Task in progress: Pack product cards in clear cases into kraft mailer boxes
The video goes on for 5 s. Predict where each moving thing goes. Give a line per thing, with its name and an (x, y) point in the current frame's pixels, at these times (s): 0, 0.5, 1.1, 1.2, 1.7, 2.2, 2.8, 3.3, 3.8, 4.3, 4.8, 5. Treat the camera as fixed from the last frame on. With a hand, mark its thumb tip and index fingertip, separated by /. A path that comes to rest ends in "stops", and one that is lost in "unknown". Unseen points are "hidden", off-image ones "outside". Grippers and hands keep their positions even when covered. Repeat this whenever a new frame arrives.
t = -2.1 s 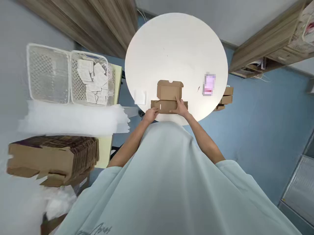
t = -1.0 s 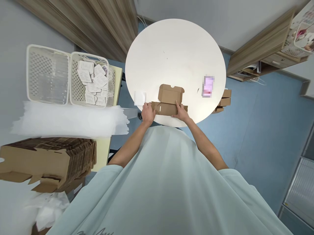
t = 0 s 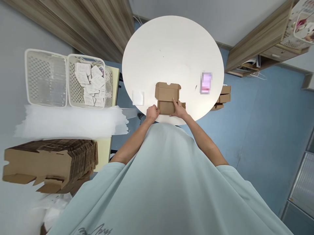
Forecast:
white foam-wrapped card case: (138, 98) (138, 98) (138, 98) (138, 98) (138, 98) (138, 98) (138, 98) (144, 99) (162, 107) (166, 107) stops
left hand: (158, 110)/(158, 110) (157, 110)/(157, 111) (156, 111)/(157, 111) (156, 111)/(157, 111) (157, 111)/(157, 111) (158, 111)/(157, 112) (140, 103)/(132, 100) (144, 103)/(140, 100) (157, 109)/(158, 104) (162, 107)/(160, 103) (163, 108)/(161, 108) (163, 108)/(161, 109)
right hand: (168, 117)/(173, 97) (173, 110)/(177, 98) (180, 110)/(179, 111) (176, 110)/(177, 111) (176, 109)/(176, 111) (177, 110)/(177, 112) (179, 108)/(179, 113) (172, 108)/(171, 110) (165, 111)/(163, 101) (171, 107)/(171, 109) stops

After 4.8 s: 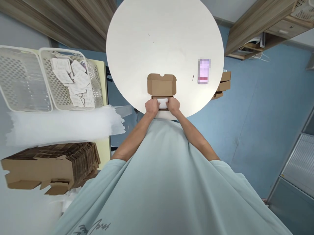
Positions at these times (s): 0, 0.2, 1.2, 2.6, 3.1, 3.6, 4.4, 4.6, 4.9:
kraft cardboard mailer box: (162, 93) (162, 93) (162, 90) (163, 101) (163, 102) (164, 103) (164, 100) stops
white foam-wrapped card case: (162, 103) (162, 103) (163, 96) hidden hidden hidden hidden hidden hidden
left hand: (159, 103)/(157, 102) (159, 103)/(157, 104) (152, 85)/(145, 76) (153, 110)/(155, 107) (152, 111)/(154, 106) (154, 110)/(156, 105) stops
right hand: (168, 102)/(167, 103) (168, 102)/(168, 103) (170, 83)/(175, 77) (174, 109)/(173, 108) (172, 110)/(170, 110) (174, 110)/(171, 109) (175, 107)/(173, 104) stops

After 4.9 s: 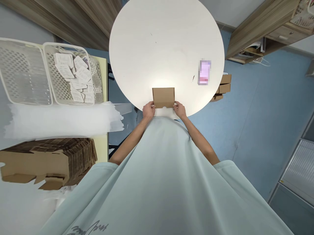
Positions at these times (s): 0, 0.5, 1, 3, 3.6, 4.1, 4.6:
left hand: (154, 106)/(156, 102) (154, 106)/(155, 101) (153, 105)/(154, 101) (151, 98)/(153, 93) (151, 100)/(152, 94) (150, 104)/(152, 97) (153, 104)/(151, 97)
right hand: (174, 105)/(173, 102) (173, 103)/(173, 101) (171, 104)/(172, 102) (174, 97)/(172, 94) (175, 100)/(172, 96) (172, 104)/(171, 99) (172, 102)/(172, 96)

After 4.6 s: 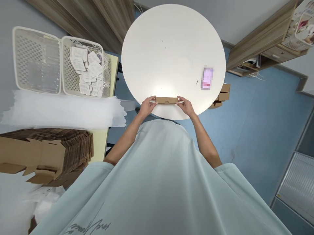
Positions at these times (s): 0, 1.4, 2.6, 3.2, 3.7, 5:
kraft cardboard mailer box: (166, 101) (170, 104) (205, 136) (246, 128) (246, 110) (213, 85)
left hand: (158, 102)/(156, 97) (162, 108)/(159, 107) (193, 138)/(189, 136) (235, 129)/(227, 126) (236, 112)/(229, 112) (208, 90)/(206, 88)
right hand: (175, 102)/(176, 97) (177, 109)/(179, 109) (215, 143)/(213, 139) (252, 135)/(246, 133) (252, 115)/(247, 117) (218, 92)/(215, 90)

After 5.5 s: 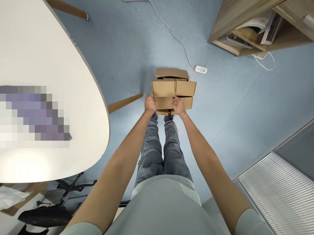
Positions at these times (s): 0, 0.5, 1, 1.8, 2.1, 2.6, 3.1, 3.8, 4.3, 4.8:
right hand: (170, 101)/(172, 95) (179, 126)/(180, 121) (195, 172)/(193, 157) outside/(93, 232) outside outside unknown

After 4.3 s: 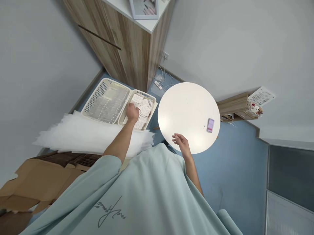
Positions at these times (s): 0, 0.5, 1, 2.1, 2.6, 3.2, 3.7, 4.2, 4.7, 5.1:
small white product card with pink decorations: hidden (164, 120) (187, 131) (184, 132) (186, 134) (184, 134) (182, 133) (186, 134) stops
left hand: (137, 107)/(135, 104) (162, 118)/(159, 120) (186, 132)/(181, 134) (188, 137)/(179, 126) (184, 138)/(180, 129) (186, 139)/(184, 133) (184, 138)/(177, 130) (181, 137)/(178, 131) (179, 133)/(176, 130) (181, 133)/(176, 128)
right hand: (175, 135)/(174, 135) (179, 130)/(177, 129) (194, 133)/(188, 135) (188, 131)/(187, 134) (192, 130)/(190, 133) (191, 130)/(187, 131) (187, 131)/(186, 133) (192, 129)/(190, 133) (194, 133)/(189, 134) (193, 139)/(189, 137)

